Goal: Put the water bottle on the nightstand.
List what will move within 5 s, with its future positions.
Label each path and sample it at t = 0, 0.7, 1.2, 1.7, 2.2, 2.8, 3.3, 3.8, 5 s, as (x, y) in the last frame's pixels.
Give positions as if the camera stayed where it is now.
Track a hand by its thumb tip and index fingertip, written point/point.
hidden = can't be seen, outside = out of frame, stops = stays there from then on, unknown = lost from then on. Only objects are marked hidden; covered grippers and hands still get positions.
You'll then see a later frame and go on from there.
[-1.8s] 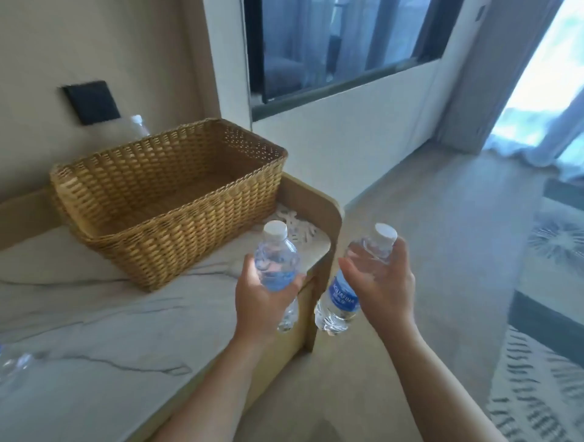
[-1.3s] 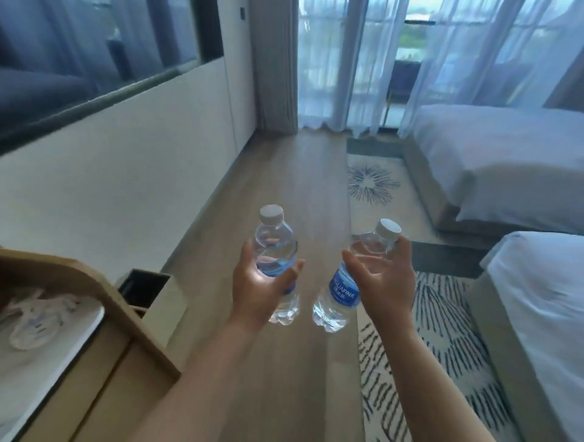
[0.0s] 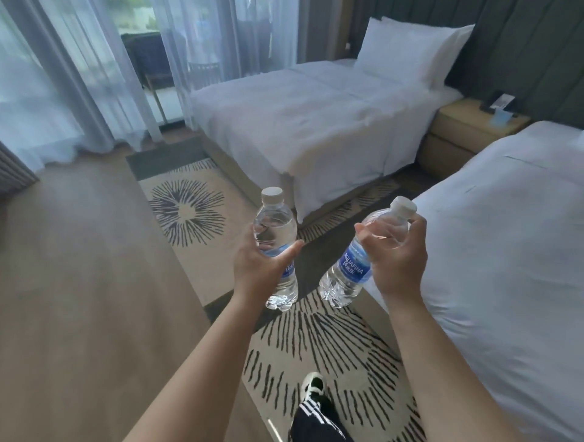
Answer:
clear water bottle with blue label: (276, 251) (333, 120) (359, 86) (398, 77) (444, 63) (469, 51) (484, 55) (497, 62) (481, 83)
clear water bottle with blue label: (365, 253) (383, 121) (385, 87) (421, 84) (474, 66) (491, 57) (511, 53) (523, 58) (496, 77)
left hand: (302, 245)/(274, 224) (348, 117)/(333, 111) (370, 84)/(363, 82) (408, 73)/(405, 73) (455, 58)/(450, 59) (477, 46)/(472, 47) (491, 52)/(487, 51) (502, 62)/(498, 57) (480, 86)/(482, 78)
right hand: (356, 226)/(392, 213) (384, 107)/(406, 108) (390, 76)/(408, 80) (426, 76)/(443, 76) (478, 60)/(493, 59) (496, 52)/(508, 51) (517, 48)/(528, 47) (525, 53)/(533, 55) (494, 75)/(501, 74)

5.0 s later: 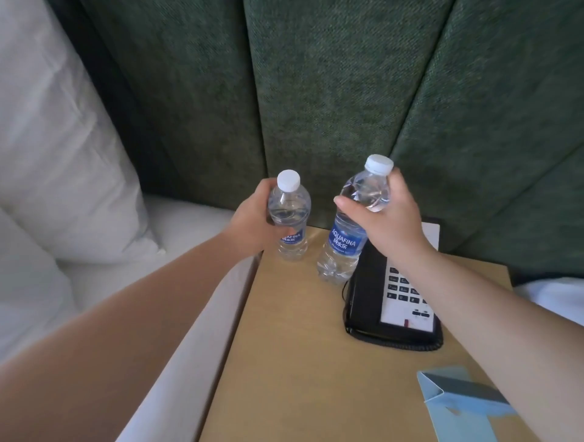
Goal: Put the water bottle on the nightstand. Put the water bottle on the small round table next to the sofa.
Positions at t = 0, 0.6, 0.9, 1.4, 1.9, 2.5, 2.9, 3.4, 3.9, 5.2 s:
clear water bottle with blue label: (290, 216) (289, 215) (290, 210) (295, 196) (296, 199) (293, 200) (293, 200) (293, 200) hidden hidden
clear water bottle with blue label: (354, 221) (335, 218) (335, 218) (332, 202) (332, 205) (334, 209) (334, 209) (334, 209) hidden hidden
left hand: (296, 230)/(284, 186) (302, 231)/(276, 172) (303, 206)/(286, 180) (306, 192)/(292, 171) (306, 190)/(290, 163) (353, 161)/(271, 92) unknown
right hand: (335, 199)/(360, 177) (320, 224)/(333, 186) (323, 218)/(349, 183) (317, 197)/(347, 174) (316, 197)/(349, 177) (440, 155)/(457, 115) unknown

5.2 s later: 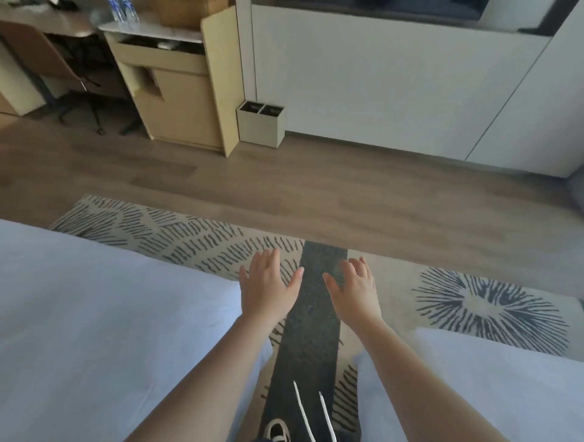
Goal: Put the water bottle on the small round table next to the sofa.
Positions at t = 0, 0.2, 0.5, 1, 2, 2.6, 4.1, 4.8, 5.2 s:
clear water bottle with blue label: (117, 9) (117, 9) (117, 9) (117, 9) (117, 9) (117, 9) (117, 9) (117, 5) (91, 5)
clear water bottle with blue label: (130, 9) (130, 9) (130, 9) (130, 9) (130, 9) (130, 9) (130, 9) (132, 7) (111, 5)
left hand: (299, 264)/(276, 244) (295, 226)/(275, 209) (289, 170)/(270, 162) (251, 113)/(232, 112) (139, 62)/(126, 62) (112, 24)/(102, 23) outside outside outside
right hand: (327, 272)/(341, 259) (321, 233)/(335, 224) (309, 170)/(318, 164) (266, 117)/(270, 113) (154, 65)/(160, 63) (125, 27)/(132, 26) outside outside outside

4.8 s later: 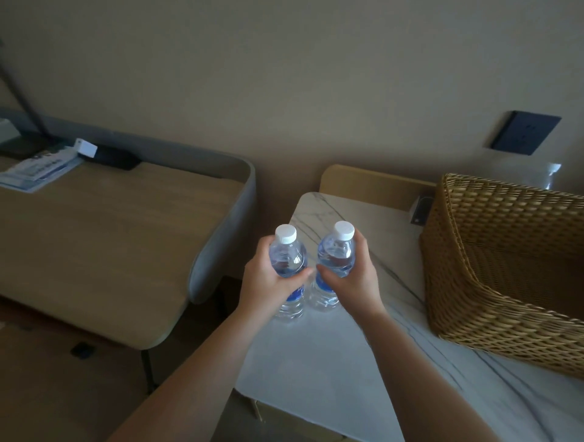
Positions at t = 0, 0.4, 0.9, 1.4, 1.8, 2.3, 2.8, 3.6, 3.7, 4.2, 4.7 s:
clear water bottle with blue label: (288, 272) (202, 284) outside hidden hidden hidden hidden hidden hidden hidden hidden
clear water bottle with blue label: (333, 266) (266, 269) outside hidden hidden hidden hidden hidden hidden hidden hidden
left hand: (313, 271)/(286, 241) (221, 268)/(186, 251) outside unknown
right hand: (314, 267)/(342, 229) (248, 272)/(268, 233) outside unknown

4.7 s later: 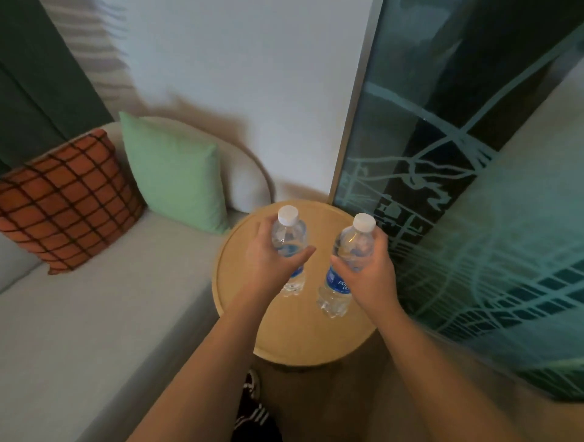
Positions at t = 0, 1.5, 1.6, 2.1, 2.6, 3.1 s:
clear water bottle with blue label: (290, 252) (321, 185) stops
clear water bottle with blue label: (347, 266) (342, 195) (342, 194) stops
left hand: (314, 248)/(286, 218) (323, 193)/(327, 171) (324, 192)/(325, 168) (328, 181)/(320, 171) (327, 182)/(321, 171) (325, 184)/(310, 169)
right hand: (330, 258)/(360, 223) (332, 191)/(354, 181) (333, 190)/(353, 181) (334, 190)/(349, 181) (335, 190)/(352, 183) (332, 186)/(356, 182)

